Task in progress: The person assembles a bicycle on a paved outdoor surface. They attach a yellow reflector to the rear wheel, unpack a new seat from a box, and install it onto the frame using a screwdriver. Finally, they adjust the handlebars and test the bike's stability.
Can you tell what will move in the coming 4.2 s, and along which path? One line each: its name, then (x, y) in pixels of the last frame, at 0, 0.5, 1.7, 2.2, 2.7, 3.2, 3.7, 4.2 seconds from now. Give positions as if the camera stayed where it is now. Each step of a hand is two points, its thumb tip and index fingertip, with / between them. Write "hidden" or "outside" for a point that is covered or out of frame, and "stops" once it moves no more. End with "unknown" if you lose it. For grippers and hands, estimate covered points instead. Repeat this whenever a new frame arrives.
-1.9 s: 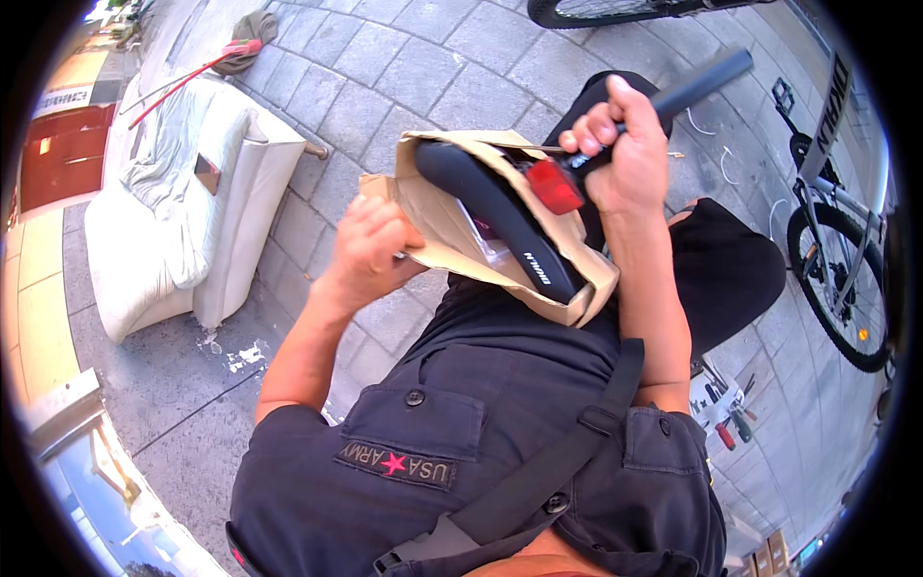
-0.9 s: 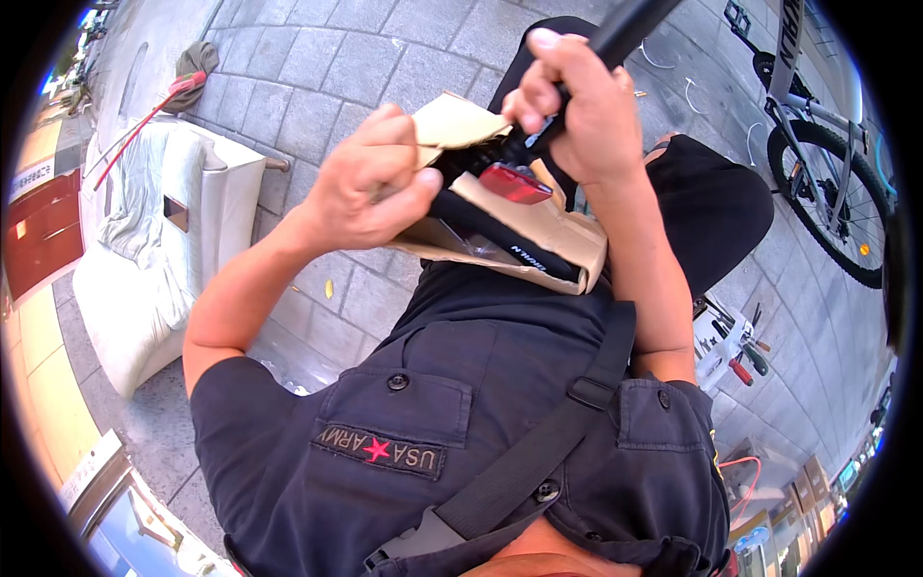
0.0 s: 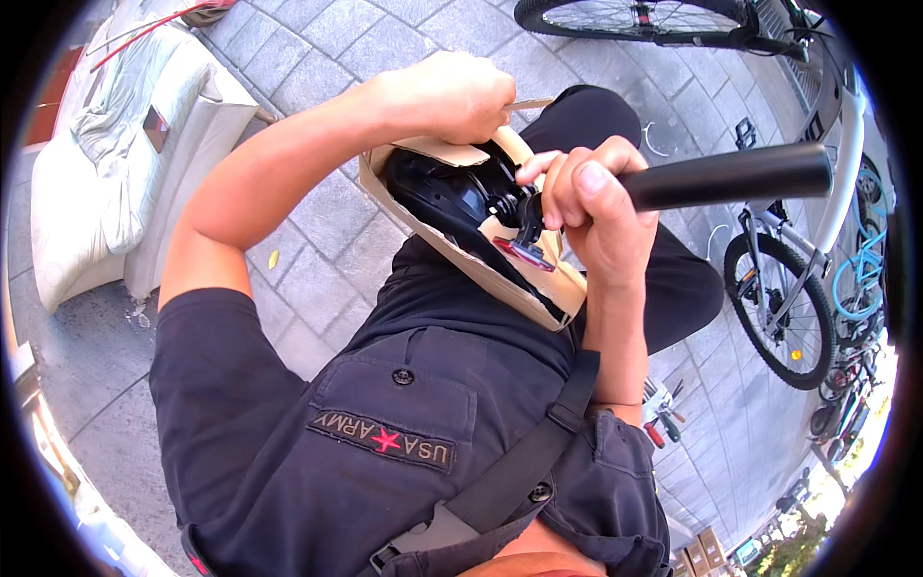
black bicycle saddle with seatpost: (490, 202) (504, 219) (616, 134) (613, 169) (619, 259) (630, 289) (616, 308) (650, 294)
brown cardboard packaging: (461, 238) (467, 242) (359, 261) (388, 273) (388, 273) (388, 273) hidden hidden
left hand: (494, 128)/(487, 120) (520, 168)/(542, 154) (295, 179)/(301, 183) (239, 239)/(238, 250) (611, 291)/(651, 201) (618, 255)/(643, 212) (644, 271)/(659, 239) (667, 244)/(668, 220)
right hand: (590, 167)/(599, 192) (568, 161)/(580, 187) (758, 187)/(735, 202) (745, 177)/(730, 195) (744, 220)/(720, 243) (750, 227)/(724, 248) (750, 182)/(716, 167) (645, 304)/(676, 279)

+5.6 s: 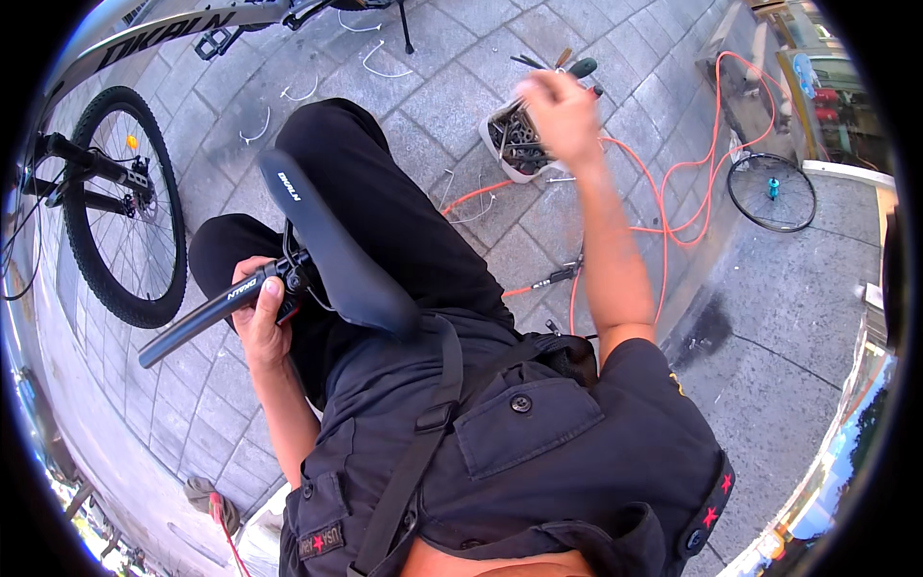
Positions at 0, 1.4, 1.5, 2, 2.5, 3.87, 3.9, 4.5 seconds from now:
black bicycle saddle with seatpost: (320, 260) (266, 361) (266, 372) (270, 398) (256, 404) (282, 285) (280, 286) (281, 274)
yellow-handled screwdriver: (297, 184) (297, 184) (297, 184) (297, 184) (301, 189) (361, 93) (349, 124) (322, 291)
left hand: (274, 280)/(270, 266) (234, 402)/(232, 386) (236, 412)/(235, 398) (240, 427)/(244, 414) (231, 423)/(232, 413) (277, 322)/(261, 299) (276, 324)/(259, 299) (274, 325)/(260, 290)
right hand: (518, 91)/(524, 82) (426, 232)/(428, 228) (417, 235)/(420, 231) (332, 230)/(337, 228) (299, 221)/(306, 219) (363, 109)/(342, 82) (356, 139)/(334, 109) (348, 289)/(328, 266)

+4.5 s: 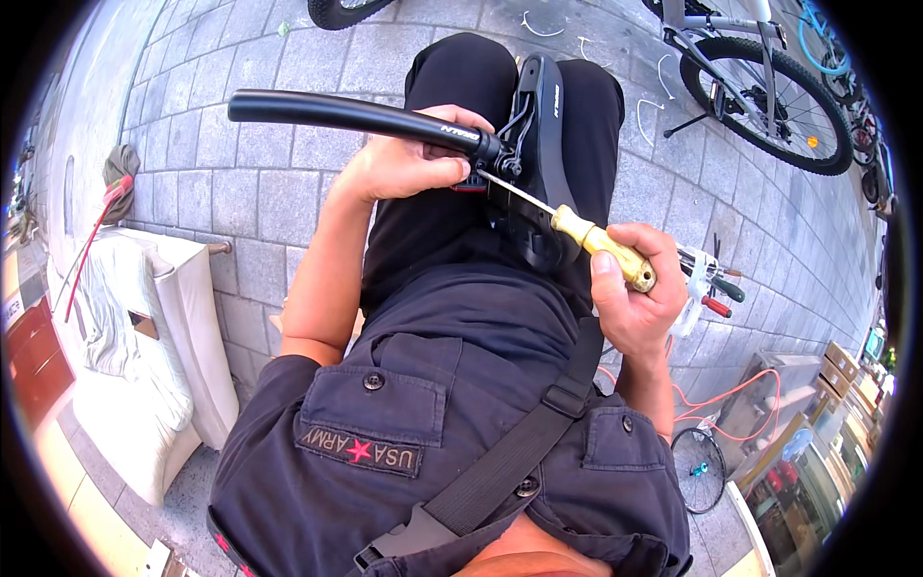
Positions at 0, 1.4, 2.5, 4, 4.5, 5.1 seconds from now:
black bicycle saddle with seatpost: (526, 156) (527, 157) (523, 162) (514, 163) (515, 199) (516, 177)
yellow-handled screwdriver: (577, 228) (563, 223) (591, 189) (579, 174) (638, 153) (610, 188)
left hand: (462, 170)/(486, 133) (475, 169)/(499, 135) (499, 130)/(500, 143) (496, 129)/(485, 145) (534, 119)/(499, 142) (477, 196)/(516, 134)
right hand: (599, 257)/(616, 232) (584, 275)/(612, 232) (622, 223)/(646, 203) (638, 204)/(637, 165) (674, 173)/(680, 147) (643, 216)/(646, 178)

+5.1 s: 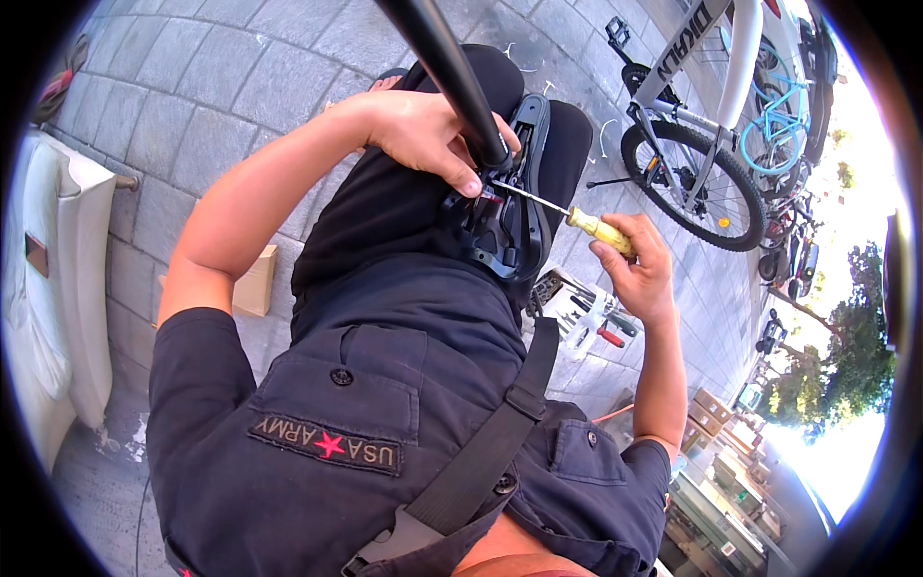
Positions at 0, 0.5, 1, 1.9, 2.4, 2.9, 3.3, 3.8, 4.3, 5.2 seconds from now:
black bicycle saddle with seatpost: (508, 188) (525, 199) (523, 205) (535, 194) (543, 203) (601, 257) (615, 312) (694, 321) (735, 310) (709, 297)
yellow-handled screwdriver: (580, 219) (606, 196) (530, 166) (562, 195) (482, 220) stops
silver mountain bike: (692, 58) (692, 58) (692, 58) (692, 58) (692, 58) (692, 58) (744, 116) (750, 99) (713, 70) (707, 83)
left hand: (470, 194)/(516, 152) (498, 195)/(538, 183) (504, 186)/(537, 187) (501, 191)/(524, 169) (504, 177)/(518, 144) (607, 215)/(629, 177) (828, 122)/(814, 101) unknown
right hand: (597, 247)/(608, 218) (625, 225)/(613, 210) (556, 180)/(552, 175) (569, 210)/(562, 210) (575, 219)/(560, 212) (630, 269)/(613, 227) (643, 329)/(644, 292) (709, 320)/(709, 316) (747, 307)/(750, 317) (726, 291)/(726, 298)

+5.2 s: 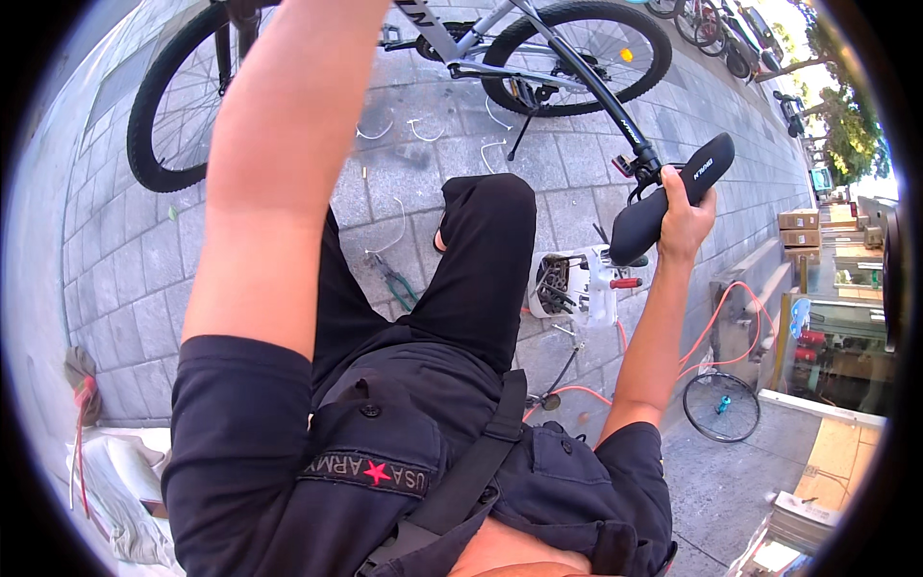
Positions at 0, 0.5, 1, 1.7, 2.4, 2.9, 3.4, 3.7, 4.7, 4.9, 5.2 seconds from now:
black bicycle saddle with seatpost: (660, 188) (651, 144) (613, 76) outside outside outside outside outside (316, 7) (322, 6) (300, 11)
silver mountain bike: (433, 32) (312, 52) (224, 86) (156, 148) (139, 142) (130, 141) stops
right hand: (670, 167)/(680, 169) (657, 126)/(670, 125) (607, 65)/(631, 53) outside outside outside outside outside (282, 3)/outside (276, 5)/outside (281, 7)/outside

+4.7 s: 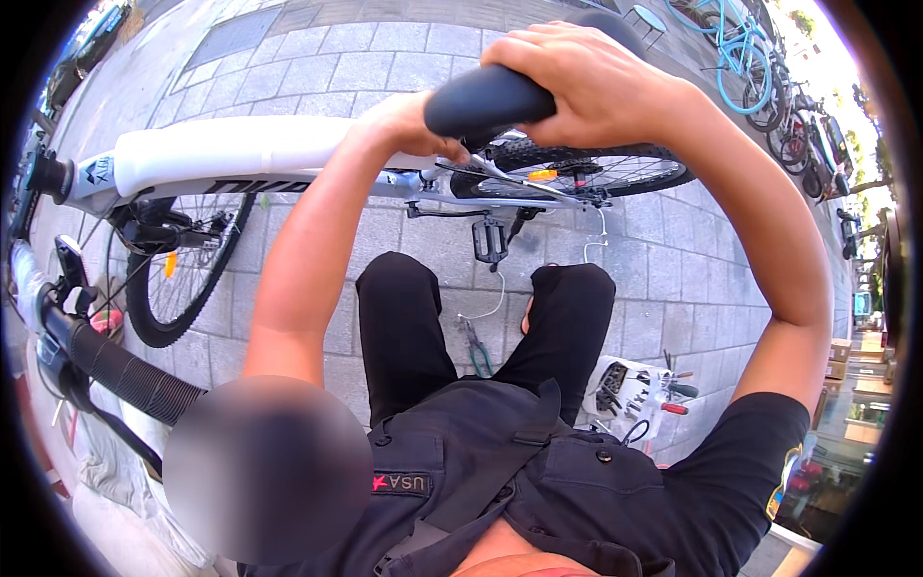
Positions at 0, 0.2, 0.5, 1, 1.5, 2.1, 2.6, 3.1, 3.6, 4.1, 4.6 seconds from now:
black bicycle saddle with seatpost: (526, 98) (527, 95) (516, 100) (512, 88) (519, 113) (519, 117) (509, 111) (505, 112) (525, 101) stops
left hand: (462, 161)/(463, 128) (468, 164)/(462, 138) (463, 166)/(460, 136) (463, 173)/(470, 113) (447, 167)/(460, 115) (476, 110)/(484, 76) (449, 134)/(442, 132) (438, 125)/(438, 118) (457, 133)/(473, 130) (474, 128)/(469, 134) (481, 129)/(479, 138)
right hand: (535, 112)/(497, 62) (521, 104)/(506, 56) (553, 137)/(526, 89) (514, 116)/(500, 61) (489, 112)/(479, 66) (494, 115)/(479, 74) (493, 109)/(476, 69) (490, 118)/(479, 79) (482, 188)/(478, 191) (486, 151)/(471, 164) (488, 148)/(471, 160)

